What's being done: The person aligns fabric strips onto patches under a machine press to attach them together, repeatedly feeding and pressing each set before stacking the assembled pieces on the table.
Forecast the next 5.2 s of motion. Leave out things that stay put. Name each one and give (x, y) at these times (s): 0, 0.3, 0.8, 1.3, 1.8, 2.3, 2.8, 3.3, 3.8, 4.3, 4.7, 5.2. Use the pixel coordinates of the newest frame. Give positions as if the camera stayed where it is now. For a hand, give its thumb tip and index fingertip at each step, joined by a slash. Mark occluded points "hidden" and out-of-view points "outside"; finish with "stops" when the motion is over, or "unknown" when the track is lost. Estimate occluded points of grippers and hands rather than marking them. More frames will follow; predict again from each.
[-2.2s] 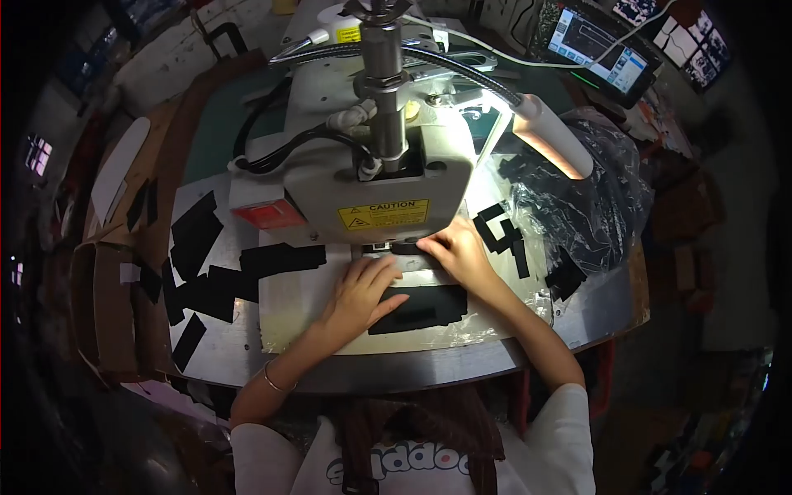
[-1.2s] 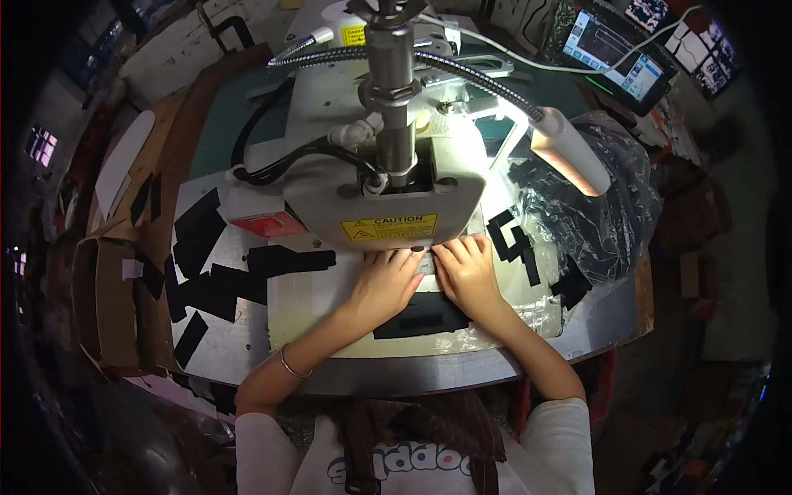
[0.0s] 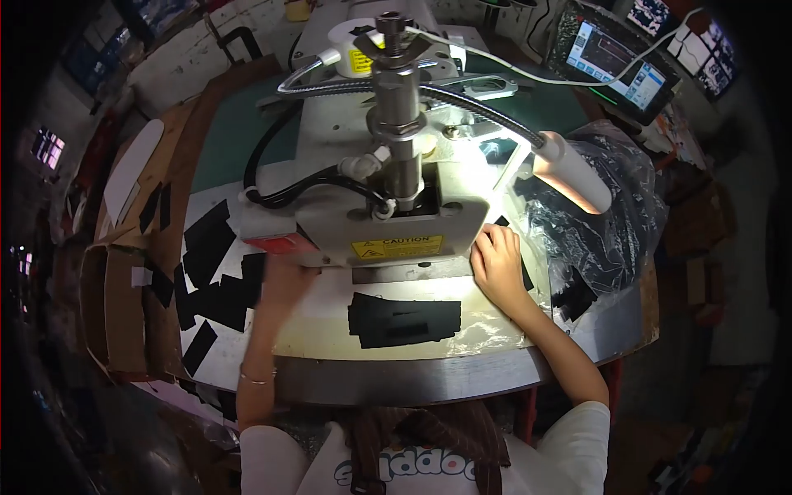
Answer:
black fabric patch: hidden hidden hidden hidden hidden (448, 324) (429, 336) stops
black fabric patch: (302, 274) (302, 274) (292, 278) (323, 289) (328, 290) (348, 314) (414, 270) (417, 264) (422, 264) (424, 263) hidden hidden
small black fabric strip: hidden hidden hidden hidden hidden (450, 330) (432, 340) stops
small black fabric strip: hidden hidden hidden hidden hidden (522, 284) (522, 284) (522, 284) (522, 284) (537, 279) (419, 268) hidden
left hand: (322, 266)/(319, 254) (298, 275)/(293, 250) (281, 261)/(284, 258) (324, 282)/(327, 272) (334, 286)/(331, 271) (353, 300)/(357, 291) (357, 296)/(362, 290) (356, 296)/(372, 283) (355, 295)/(364, 292) (367, 305)/(378, 299) (390, 296)/(402, 277) (393, 289)/(416, 262)
right hand: (476, 249)/(472, 232) (490, 256)/(486, 237) (465, 259)/(460, 245) (484, 252)/(479, 239) (463, 248)/(465, 233) (496, 320)/(500, 296) (468, 253)/(470, 260) (473, 247)/(477, 245) (476, 280)/(473, 264) (546, 285)/(546, 282) (429, 250)/(438, 247) (432, 286)/(437, 259)

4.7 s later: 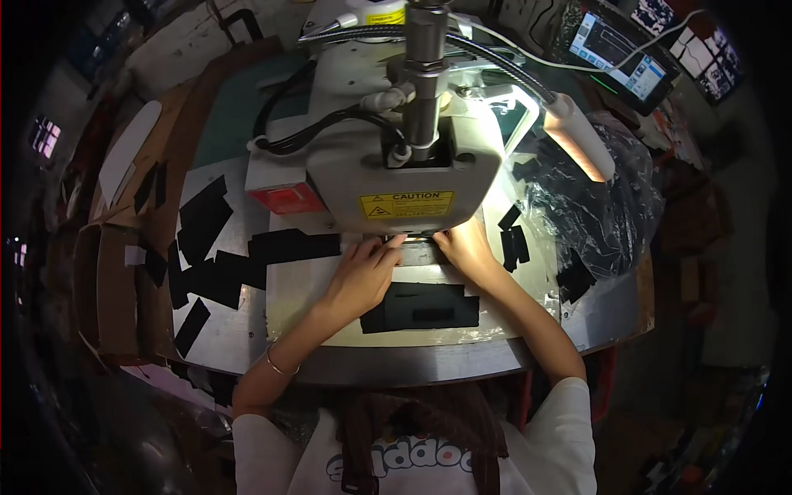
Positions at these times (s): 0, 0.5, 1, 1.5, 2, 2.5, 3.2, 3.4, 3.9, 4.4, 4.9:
black fabric patch: hidden hidden hidden hidden hidden hidden hidden hidden hidden (428, 229) (447, 322)
black fabric patch: hidden hidden hidden hidden hidden (273, 243) (273, 243) (273, 243) (288, 247) (306, 243) (312, 245)
left hand: (388, 271)/(401, 252) (392, 264)/(415, 237) (395, 265)/(426, 234) (400, 266)/(432, 232) (373, 265)/(397, 238) (321, 465)/(331, 449) outside outside (274, 257)/(262, 234) (281, 246)/(279, 232) (283, 239)/(283, 228)
right hand: (428, 227)/(437, 224) (431, 262)/(437, 235) (451, 262)/(445, 237) (459, 255)/(453, 239) (481, 240)/(474, 234) (499, 232)/(499, 213) (473, 236)/(478, 216) (480, 227)/(482, 213) (493, 219)/(488, 212) (454, 223)/(464, 217) (470, 301)/(478, 278)

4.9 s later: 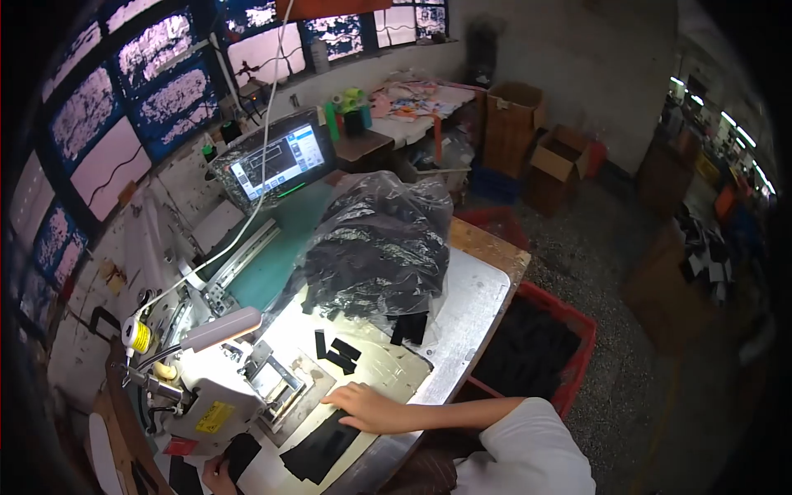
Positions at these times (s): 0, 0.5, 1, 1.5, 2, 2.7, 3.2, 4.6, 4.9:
black fabric patch: (241, 454) (283, 458) (280, 406) (283, 407) (283, 407) (283, 409) hidden hidden hidden
small black fabric strip: (346, 349) (346, 349) (346, 349) (346, 349) (346, 349) (337, 350) (292, 400) hidden hidden
left hand: (226, 462)/(222, 456) (276, 460)/(274, 456) (269, 448)/(267, 436) (273, 454)/(270, 428) (272, 455)/(269, 431) (271, 452)/(272, 448) (282, 440)/(280, 419) (291, 430)/(283, 404) (282, 440)/(276, 418)
right hand: (339, 416)/(324, 402) (300, 445)/(303, 432) (305, 374)/(316, 370) (302, 376)/(309, 372) (323, 395)/(307, 384) (343, 353)/(342, 347) (284, 390)/(286, 386) (324, 456)/(336, 455) outside/(355, 484)

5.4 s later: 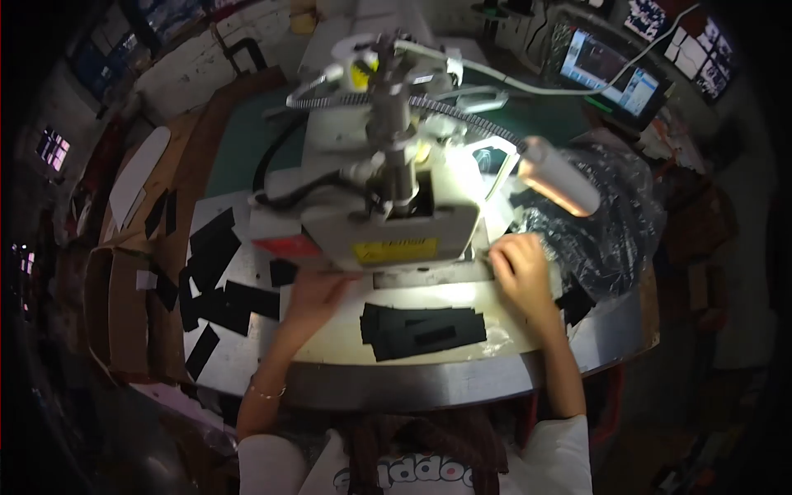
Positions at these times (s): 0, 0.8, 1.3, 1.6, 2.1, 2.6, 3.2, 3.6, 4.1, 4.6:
black fabric patch: hidden hidden hidden (425, 268) (427, 269) (459, 347) (439, 341) stops
black fabric patch: (283, 271) (295, 284) (333, 307) (341, 306) (355, 308) (383, 336) (426, 275) stops
left hand: (349, 291)/(355, 278) (289, 266)/(294, 254) (335, 295)/(340, 282) (342, 298)/(347, 285) (345, 295)/(344, 289) (352, 313)/(361, 306) (367, 297)/(376, 288) (361, 302)/(383, 283) (355, 299)/(386, 278) (363, 303)/(369, 301)
right hand: (495, 255)/(499, 253) (476, 259)/(474, 244) (505, 257)/(502, 250) (474, 254)/(475, 241) (467, 255)/(471, 247) (496, 331)/(502, 314) (470, 255)/(476, 261) (477, 272)/(482, 260) (473, 288)/(473, 269) (476, 290)/(473, 271)

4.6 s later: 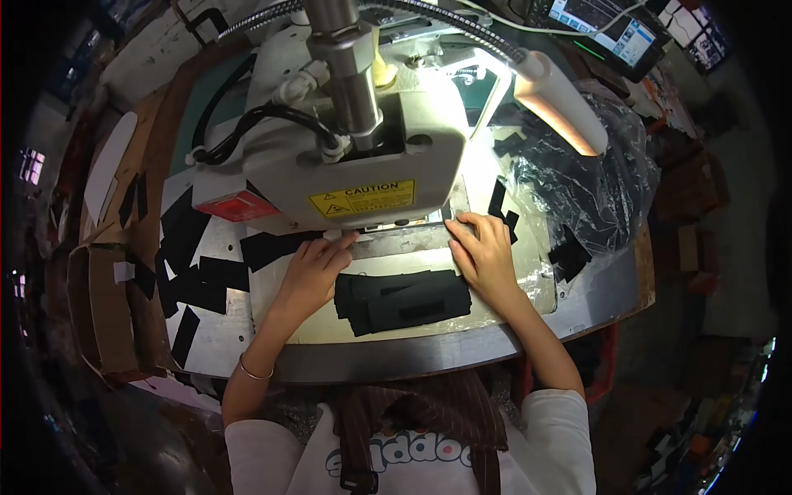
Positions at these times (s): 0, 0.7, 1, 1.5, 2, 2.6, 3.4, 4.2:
small black fabric strip: (510, 224) (510, 224) (509, 225) (400, 224) hidden hidden hidden hidden
left hand: (334, 267)/(340, 264) (330, 264)/(338, 262) (344, 267)/(357, 259) (364, 266)/(374, 250) (374, 254)/(393, 226) (384, 253)/(406, 221) (355, 253)/(367, 228) (279, 239)/(275, 225)
right hand: (455, 246)/(451, 225) (485, 238)/(482, 227) (507, 242)/(520, 233) (419, 217)/(421, 213) (419, 225)/(421, 205) (421, 240)/(419, 222) (463, 217)/(464, 192) (476, 219)/(467, 196)

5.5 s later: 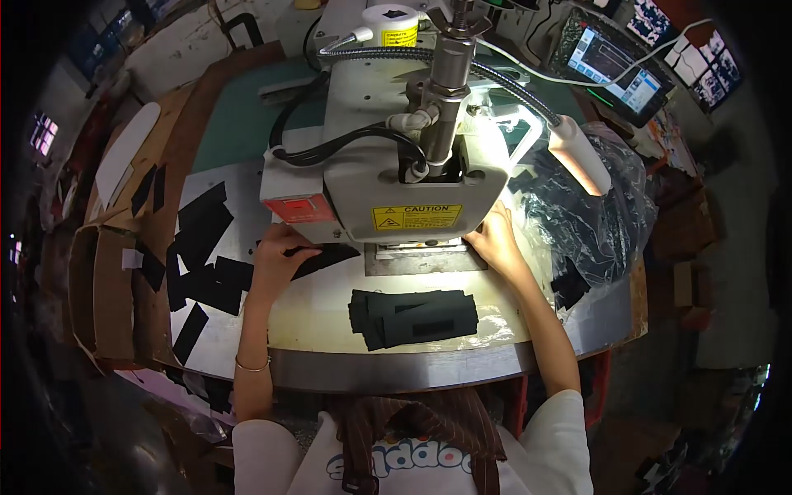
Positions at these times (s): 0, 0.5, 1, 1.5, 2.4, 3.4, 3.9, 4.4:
black fabric patch: (421, 250) (438, 305) (434, 312) stops
black fabric patch: (322, 257) (388, 304) (419, 246) (420, 248) (424, 249) hidden hidden hidden
left hand: (315, 253)/(310, 245) (388, 294)/(392, 286) (352, 270)/(363, 270) (353, 280)/(363, 275) (418, 328)/(413, 307) (415, 277)/(422, 248) (422, 275)/(430, 244) (392, 276)/(407, 248)
right hand: (466, 227)/(468, 217) (447, 315)/(450, 294) (463, 234)/(470, 244) (469, 255)/(469, 240) (511, 254)/(524, 246) (432, 267)/(434, 250) (440, 262)/(440, 246) (437, 268)/(434, 253)

